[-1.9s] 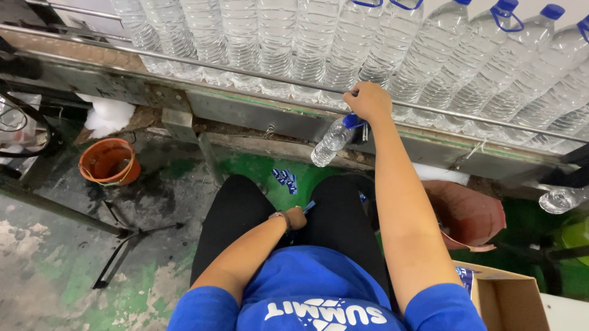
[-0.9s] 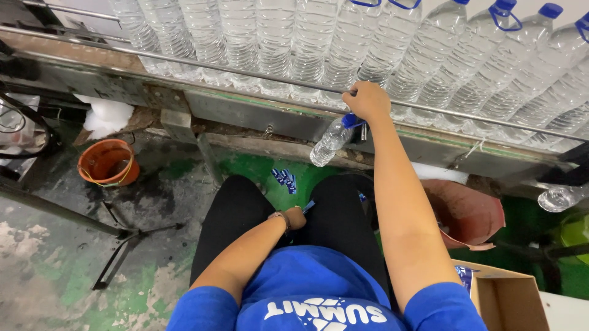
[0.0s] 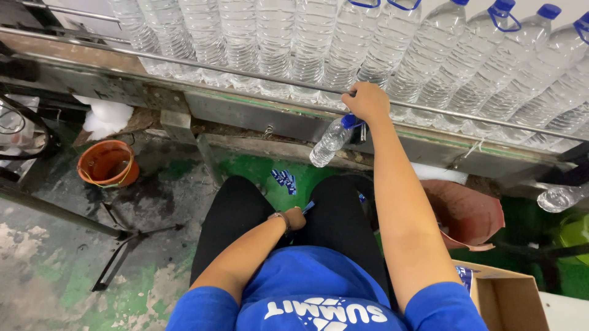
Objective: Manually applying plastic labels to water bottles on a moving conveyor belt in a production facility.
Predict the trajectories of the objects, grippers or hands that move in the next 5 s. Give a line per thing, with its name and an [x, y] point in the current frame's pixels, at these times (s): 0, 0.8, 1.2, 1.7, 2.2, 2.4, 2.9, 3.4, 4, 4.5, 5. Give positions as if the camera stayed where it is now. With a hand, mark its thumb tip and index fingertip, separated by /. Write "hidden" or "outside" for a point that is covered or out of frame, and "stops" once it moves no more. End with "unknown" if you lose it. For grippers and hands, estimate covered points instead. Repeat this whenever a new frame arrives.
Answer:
bunch of blue plastic labels: [307, 208] [324, 176] [328, 171] [321, 174] [310, 204] stops
left hand: [302, 215]/[297, 207] [335, 171]/[335, 173] [342, 171]/[340, 170] [334, 172]/[335, 173] [307, 212]/[303, 210] stops

